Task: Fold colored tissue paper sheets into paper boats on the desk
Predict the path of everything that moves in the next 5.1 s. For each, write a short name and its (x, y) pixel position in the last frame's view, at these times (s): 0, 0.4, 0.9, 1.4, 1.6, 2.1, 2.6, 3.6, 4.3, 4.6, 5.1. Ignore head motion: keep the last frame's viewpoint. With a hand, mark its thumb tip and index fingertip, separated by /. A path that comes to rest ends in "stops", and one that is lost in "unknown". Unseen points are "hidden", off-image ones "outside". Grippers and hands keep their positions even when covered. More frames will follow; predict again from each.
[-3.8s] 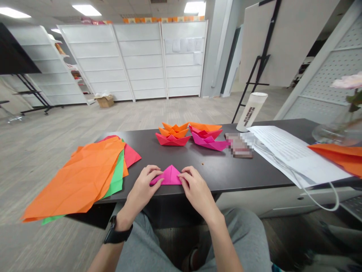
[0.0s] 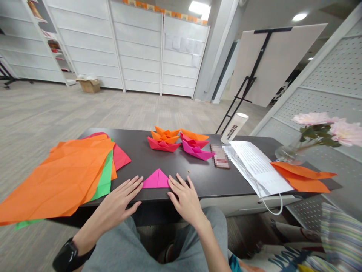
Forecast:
magenta folded paper boat: (157, 181) (159, 184) (158, 174) (162, 154) (163, 156) (162, 162) (165, 161) (161, 160) (159, 161) (160, 160) (163, 158)
left hand: (139, 202)/(147, 184) (144, 192)/(145, 185) (146, 177)/(144, 162) (159, 154)/(158, 146) (160, 157)/(158, 148) (160, 158)/(161, 151) (162, 158)/(155, 157) (162, 159)/(161, 157) (161, 157)/(158, 157) (160, 157)/(158, 157) (158, 158)/(162, 159)
right hand: (170, 193)/(167, 180) (172, 189)/(168, 185) (167, 176)/(168, 177) (168, 157)/(169, 153) (167, 159)/(168, 155) (167, 159)/(170, 157) (169, 158)/(173, 155) (162, 166)/(158, 155) (160, 167)/(156, 155) (163, 165)/(157, 155) (169, 162)/(163, 155)

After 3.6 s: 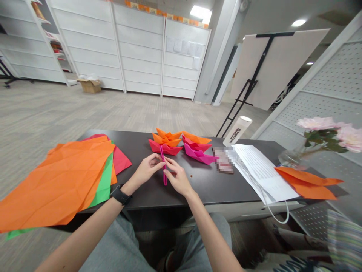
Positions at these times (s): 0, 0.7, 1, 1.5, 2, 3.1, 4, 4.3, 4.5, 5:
magenta folded paper boat: (163, 165) (161, 165) (162, 165) (165, 162) (164, 163) (163, 169) (162, 171) stops
left hand: (165, 163)/(163, 161) (163, 161)/(160, 161) (162, 161)/(160, 162) (160, 162)/(164, 163) (157, 162)/(160, 159) (158, 163)/(161, 162) (151, 174)/(162, 173) (155, 184)/(166, 178) (157, 190)/(165, 180) (158, 193)/(164, 181)
right hand: (165, 170)/(161, 159) (163, 172)/(158, 160) (165, 170)/(159, 159) (172, 166)/(165, 159) (172, 165)/(172, 163) (170, 164)/(165, 159) (175, 176)/(163, 168) (169, 181)/(160, 172) (167, 185)/(160, 173) (158, 187)/(159, 171)

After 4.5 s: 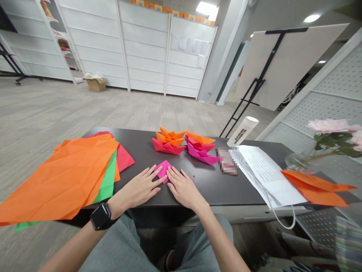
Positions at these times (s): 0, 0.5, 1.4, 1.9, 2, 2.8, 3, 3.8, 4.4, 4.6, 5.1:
magenta folded paper boat: (164, 171) (163, 170) (162, 180) (162, 183) (160, 174) (164, 168) (165, 167) (166, 159) (168, 156) (169, 155) (166, 162)
left hand: (159, 189)/(168, 179) (160, 193)/(167, 180) (162, 192)/(165, 189) (160, 181)/(164, 168) (160, 172)/(164, 164) (163, 157)/(163, 156) (160, 160)/(160, 155) (153, 155)/(155, 157) (158, 156)/(151, 152) (157, 156)/(151, 152) (160, 161)/(157, 154)
right hand: (170, 184)/(163, 172) (161, 186)/(162, 170) (167, 189)/(163, 186) (170, 174)/(164, 171) (169, 168)/(163, 167) (172, 159)/(169, 160) (173, 158)/(170, 158) (175, 155)/(174, 154) (180, 156)/(180, 157) (182, 156)/(182, 158) (172, 169)/(166, 159)

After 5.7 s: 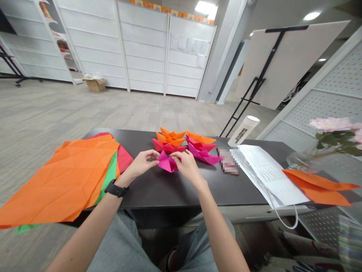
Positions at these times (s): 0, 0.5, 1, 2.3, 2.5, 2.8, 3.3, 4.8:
magenta folded paper boat: (167, 162) (169, 160) (172, 158) (171, 157) (171, 157) (170, 156) (172, 156) (170, 158)
left hand: (162, 163)/(161, 158) (162, 160)/(158, 158) (160, 157)/(154, 155) (161, 159)/(158, 154) (160, 158)/(158, 155) (162, 160)/(162, 154) (163, 158)/(163, 155) (160, 158)/(157, 155)
right hand: (173, 156)/(168, 157) (176, 156)/(173, 156) (184, 158)/(190, 155) (184, 160)/(185, 163) (185, 160)/(187, 164) (183, 160)/(185, 161) (187, 158)/(188, 158) (179, 164)/(179, 161)

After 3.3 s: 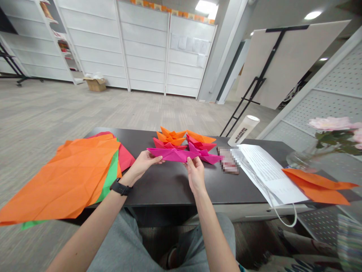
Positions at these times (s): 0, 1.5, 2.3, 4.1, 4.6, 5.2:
left hand: (164, 157)/(163, 154) (160, 157)/(158, 154) (157, 158)/(150, 148) unknown
right hand: (187, 157)/(188, 157) (179, 163)/(180, 160) (178, 162)/(183, 151) (180, 201)/(180, 187) stops

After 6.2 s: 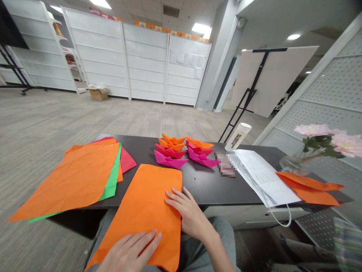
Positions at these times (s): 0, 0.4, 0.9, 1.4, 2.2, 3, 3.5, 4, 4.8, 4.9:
orange tissue paper sheet: (147, 212) (158, 212) (158, 209) (163, 187) (162, 185) (159, 188) (156, 205) (158, 191) (157, 189) (158, 188)
left hand: (143, 253)/(164, 236) (116, 215)/(143, 199) (133, 205)/(141, 204) (139, 193)/(141, 190) (150, 213)/(161, 198) (146, 218)/(158, 204) (131, 214)/(147, 207) (145, 195)/(143, 187) (150, 214)/(158, 199) (149, 215)/(158, 199)
right hand: (181, 214)/(164, 200) (182, 211)/(172, 201) (180, 214)/(172, 199) (184, 197)/(179, 203) (185, 196)/(176, 191) (176, 226)/(175, 199) (178, 230)/(170, 206) (176, 199)/(176, 202) (175, 195)/(170, 192) (167, 202)/(162, 194)

